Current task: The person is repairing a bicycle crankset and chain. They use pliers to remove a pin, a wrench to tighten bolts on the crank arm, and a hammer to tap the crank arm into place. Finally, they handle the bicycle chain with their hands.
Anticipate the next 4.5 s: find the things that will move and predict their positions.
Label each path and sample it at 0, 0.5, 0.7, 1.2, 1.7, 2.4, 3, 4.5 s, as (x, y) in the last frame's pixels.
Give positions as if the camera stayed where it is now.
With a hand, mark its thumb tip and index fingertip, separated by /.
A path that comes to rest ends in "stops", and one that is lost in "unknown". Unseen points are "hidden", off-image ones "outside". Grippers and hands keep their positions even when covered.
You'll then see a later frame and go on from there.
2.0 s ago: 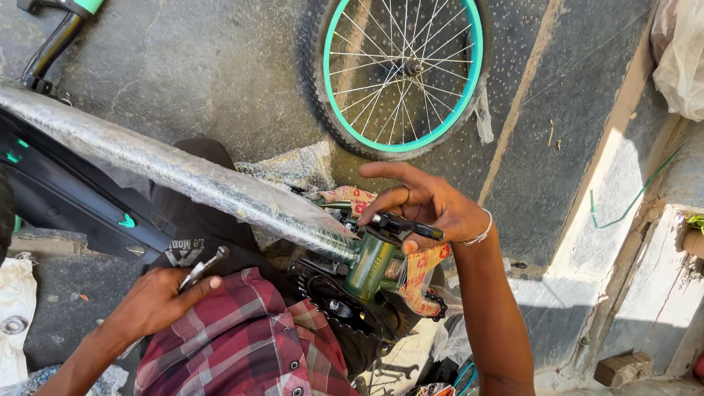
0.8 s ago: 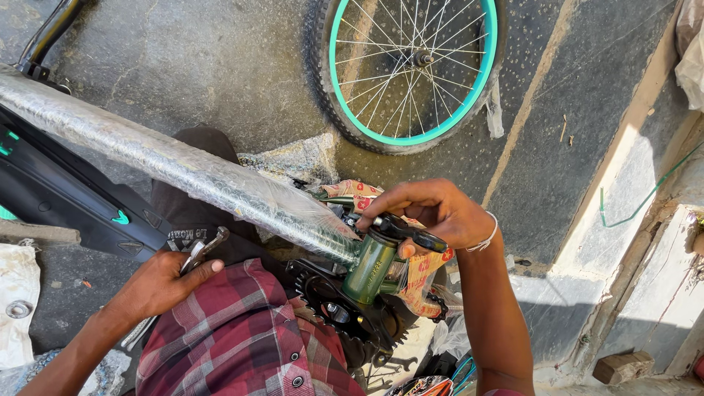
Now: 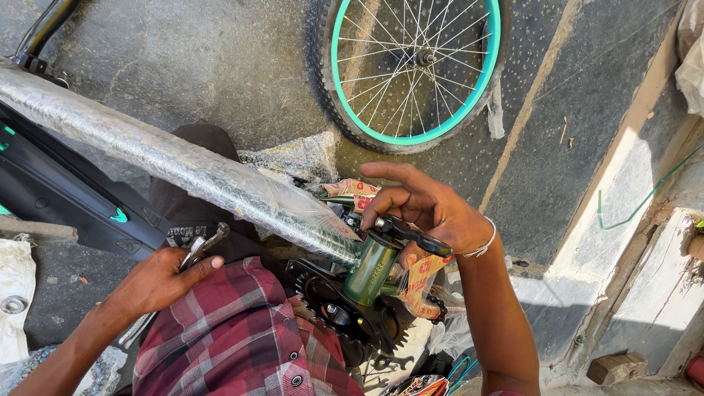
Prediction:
black crank arm: (416, 236) (411, 239) (410, 239) (414, 236) (416, 237) (415, 233) (410, 228) (564, 347)
silver slip-joint pliers: (189, 262) (189, 260) (189, 261) (192, 260) (192, 259) (192, 258) (189, 257) outside
left hand: (217, 264)/(187, 288) (217, 263)/(187, 287) (218, 263)/(189, 286) (221, 262)/(191, 288) (221, 263)/(191, 286) (221, 261)/(190, 283) (219, 260)/(190, 284) outside
right hand: (407, 262)/(366, 170) (407, 266)/(367, 204) (409, 258)/(371, 198) (409, 253)/(373, 201) (448, 236)/(376, 217) (471, 177)/(384, 179) (396, 252)/(364, 186) outside

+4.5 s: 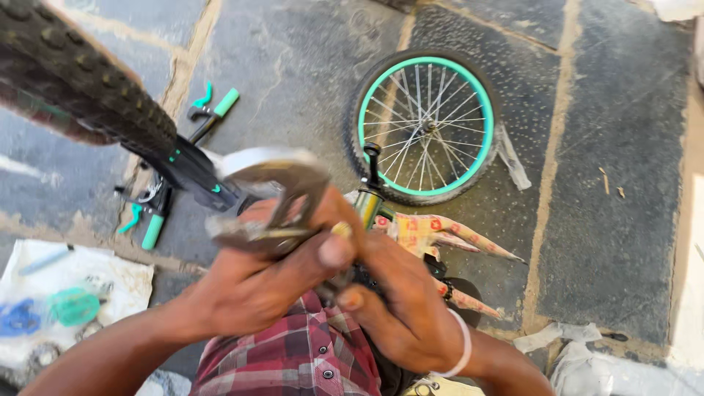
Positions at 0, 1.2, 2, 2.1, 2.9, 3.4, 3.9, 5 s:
silver slip-joint pliers: (284, 215) (482, 205) (481, 267) (477, 288) (435, 305) (438, 302) (441, 312) (580, 360)
small metal cotter pin: hidden hidden (308, 182) (309, 168) (355, 200) (352, 197) (359, 194) (390, 207)
left hand: (346, 246)/(340, 258) (430, 246)/(425, 222) (340, 176)/(342, 182) (330, 162)/(328, 177) (367, 200)/(367, 201) (366, 196)/(367, 197) (370, 192)/(371, 194) (403, 214)/(380, 219)
right hand: (346, 291)/(342, 250) (417, 323)/(432, 310) (495, 340)/(472, 319) (511, 346)/(494, 317) (500, 338)/(446, 291) (495, 331)/(447, 287) (520, 330)/(487, 318) outside

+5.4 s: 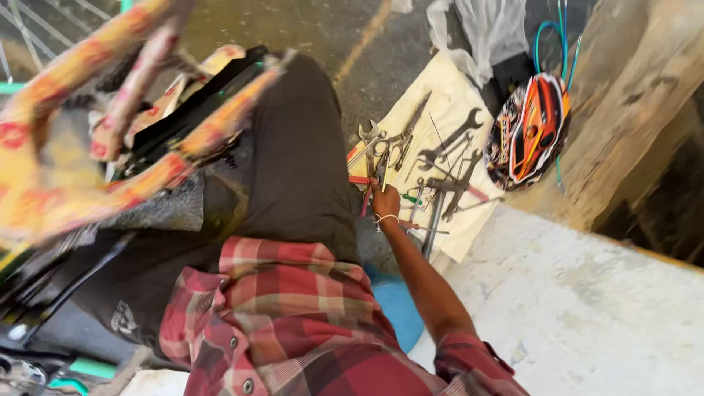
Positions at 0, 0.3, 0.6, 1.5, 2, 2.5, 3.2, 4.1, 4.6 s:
silver slip-joint pliers: (381, 167) (374, 169) (392, 197) (392, 197) (392, 197) (392, 197) (392, 197) (392, 197) hidden
thick steel punch: hidden hidden hidden hidden hidden (423, 181) (269, 197) outside outside
large open-ended wrench: hidden hidden hidden hidden hidden hidden hidden (431, 119) (177, 69)
large metal scissors: (409, 130) (409, 130) (409, 130) (388, 145) (388, 142) (419, 122) stops
left hand: (37, 234)/(42, 240) (284, 226)/(285, 215) (369, 206)/(363, 191) (372, 211)/(375, 211) (378, 205)/(379, 211) (376, 190)/(376, 186) (283, 212)/(273, 189) outside outside
right hand: (374, 177)/(378, 189) (365, 181)/(370, 180) (361, 216)/(351, 216) (385, 170)/(393, 168) (388, 169)/(394, 170) (415, 164)/(416, 168) (383, 177)/(388, 167) (427, 119)/(417, 108) (212, 156)/(190, 76)

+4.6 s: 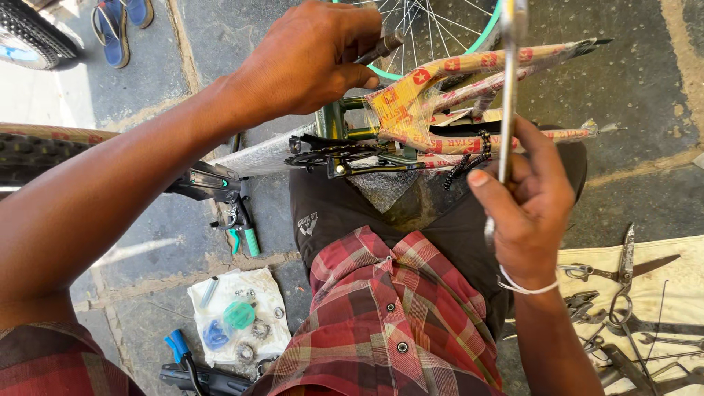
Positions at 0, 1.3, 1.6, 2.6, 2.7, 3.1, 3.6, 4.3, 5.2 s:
black chainring with crank: (332, 154) (332, 154) (332, 154) (332, 154) (332, 154) (332, 154) (332, 154) (332, 154) (355, 169)
thick steel punch: (380, 49) (361, 70) (349, 71) (349, 68) (344, 72) (335, 82) (323, 76) (312, 75) (443, 242)
large open-ended wrench: (508, 110) (460, 125) (536, 89) (429, 112) (401, 96) (487, 119) (433, 105) (392, 89) (492, 119)
left hand: (374, 81)/(358, 52) (358, 93)/(351, 67) (354, 97)/(337, 71) (351, 95)/(346, 66) (352, 97)/(345, 69) (347, 103)/(335, 78) (338, 101)/(323, 80) (333, 96)/(310, 78) (470, 237)/(458, 195)
right hand: (478, 174)/(509, 118) (451, 160)/(479, 89) (457, 152)/(489, 84) (431, 175)/(426, 96) (444, 175)/(435, 95) (456, 157)/(491, 78) (439, 161)/(415, 87) (432, 155)/(399, 72) (479, 222)/(476, 167)

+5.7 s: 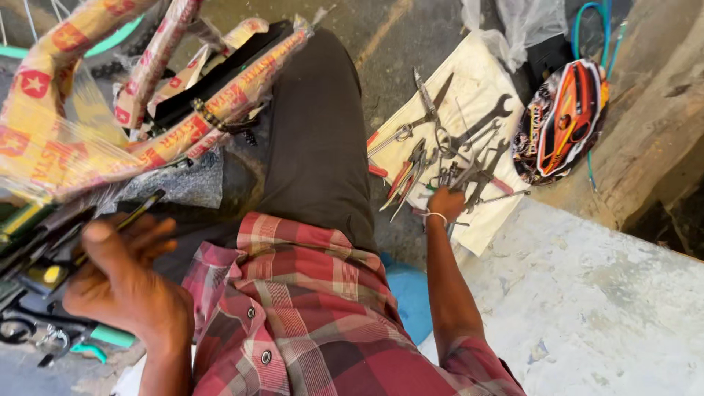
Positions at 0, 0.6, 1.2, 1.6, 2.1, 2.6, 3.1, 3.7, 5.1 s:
black chainring with crank: (60, 247) (38, 276) (13, 310) (85, 256) (143, 226) (137, 219) (145, 216) (141, 211) (144, 207)
steel hammer: hidden (459, 220) (504, 213) (511, 159) (208, 100) (179, 114) (187, 109) (193, 107) (162, 104)
left hand: (95, 237)/(130, 233) (67, 299)/(64, 305) (30, 371)/(7, 319) (57, 317)/outside (175, 238)/(147, 227) (104, 278)/(38, 287) (154, 245)/(121, 239) (122, 238)/(147, 233) (128, 261)/(68, 256)
right hand: (442, 184)/(445, 189) (460, 195)/(473, 190) (504, 174)/(500, 182) (477, 160)/(483, 162) (242, 143)/(243, 99) (215, 137)/(193, 96) (223, 133)/(202, 90) (226, 129)/(207, 87) (211, 115)/(155, 76)

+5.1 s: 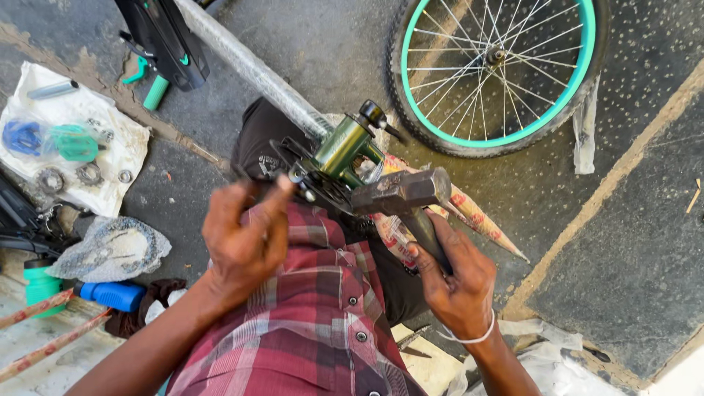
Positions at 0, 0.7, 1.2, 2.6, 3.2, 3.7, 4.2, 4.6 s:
black crank arm: (382, 121) (340, 68) (355, 97) (394, 133) (377, 96) (393, 128) (391, 136) (336, 79)
steel hammer: (411, 212) (413, 209) (411, 212) (405, 198) (417, 208) (410, 233) (397, 232) (398, 231)
left hand: (279, 204)/(285, 180) (328, 212)/(334, 213) (324, 236)/(304, 241) (267, 179)/(256, 141) (313, 200)/(309, 187) (278, 193)/(264, 161) (266, 185)/(257, 161) (333, 219)/(340, 233)
right hand: (415, 246)/(432, 213) (416, 246)/(433, 212) (415, 246)/(431, 212) (419, 246)/(424, 194) (424, 244)/(440, 205) (416, 255)/(430, 238) (405, 252)/(415, 235) (405, 251)/(418, 234)

